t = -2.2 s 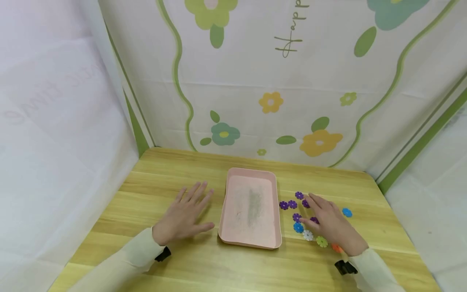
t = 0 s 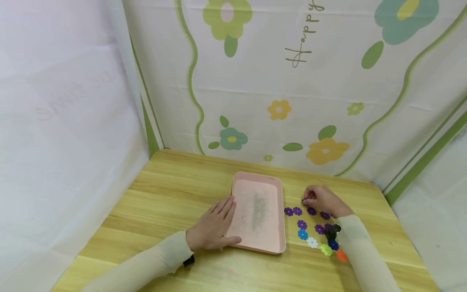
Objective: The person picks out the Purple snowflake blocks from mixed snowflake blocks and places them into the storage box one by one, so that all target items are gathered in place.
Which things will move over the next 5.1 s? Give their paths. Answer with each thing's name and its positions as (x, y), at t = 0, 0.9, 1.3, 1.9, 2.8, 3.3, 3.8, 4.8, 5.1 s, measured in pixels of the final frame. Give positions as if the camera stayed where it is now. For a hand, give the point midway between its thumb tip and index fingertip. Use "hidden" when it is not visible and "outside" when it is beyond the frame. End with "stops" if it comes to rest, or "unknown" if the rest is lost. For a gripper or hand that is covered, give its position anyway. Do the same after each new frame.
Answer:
purple snowflake block: (305, 200) (272, 187) (253, 185) (244, 185) stops
right hand: (305, 202) (274, 185) (256, 183) (246, 184) (256, 184) (285, 191) (292, 209) (287, 212) (287, 213)

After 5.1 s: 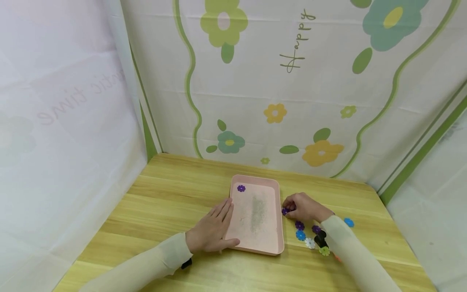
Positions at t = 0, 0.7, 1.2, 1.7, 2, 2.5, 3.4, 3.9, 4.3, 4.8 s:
purple snowflake block: (285, 211) (286, 210) (285, 200) (261, 197) (246, 195) (241, 197) stops
right hand: (284, 214) (288, 211) (289, 200) (265, 195) (250, 193) (244, 195) (244, 198) (261, 197) (284, 204) (298, 211)

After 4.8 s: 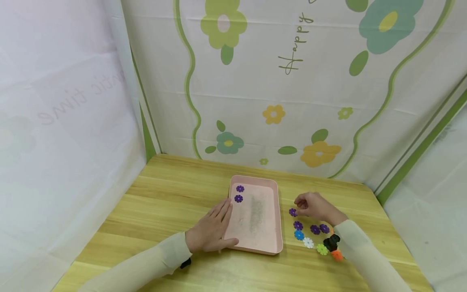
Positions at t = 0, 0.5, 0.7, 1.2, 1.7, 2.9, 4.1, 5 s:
purple snowflake block: (293, 213) (293, 212) (292, 212) (293, 212) (294, 213) (248, 207) (239, 210) (239, 210)
right hand: (297, 211) (294, 215) (293, 216) (295, 215) (298, 213) (251, 207) (252, 208) (297, 219)

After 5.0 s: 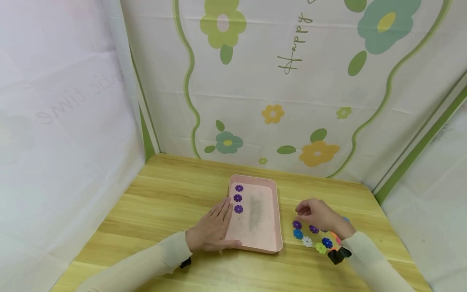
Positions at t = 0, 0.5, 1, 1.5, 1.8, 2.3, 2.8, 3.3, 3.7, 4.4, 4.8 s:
purple snowflake block: (297, 225) (297, 225) (297, 224) (297, 224) (294, 220) (281, 212) (255, 214) (239, 218) (238, 221) stops
right hand: (297, 218) (301, 227) (296, 227) (296, 227) (296, 220) (286, 212) (258, 214) (242, 218) (241, 221) (252, 214) (286, 203)

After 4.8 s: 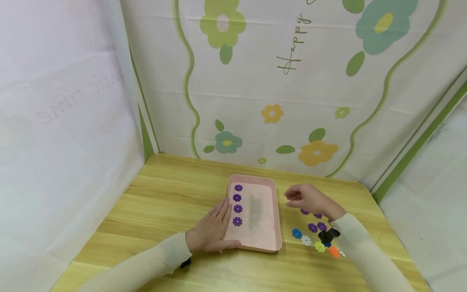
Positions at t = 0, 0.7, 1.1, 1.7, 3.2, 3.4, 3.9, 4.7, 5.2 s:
purple snowflake block: (304, 211) (304, 211) (304, 210) (304, 210) (242, 228) (238, 233) stops
right hand: (286, 202) (307, 212) (305, 213) (307, 210) (245, 227) (242, 231) (240, 235) (272, 214) (313, 206)

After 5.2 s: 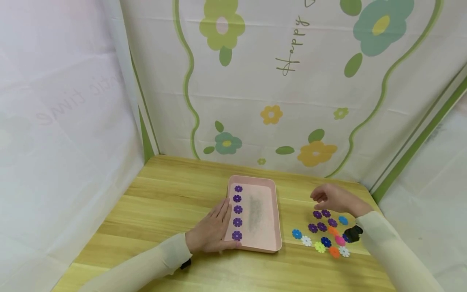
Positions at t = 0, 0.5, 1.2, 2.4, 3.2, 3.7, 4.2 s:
purple snowflake block: (326, 213) (326, 213) (326, 212) (304, 198) (264, 187) (260, 189) (261, 191)
right hand: (313, 206) (331, 212) (328, 217) (307, 200) (266, 188) (261, 189) (263, 190)

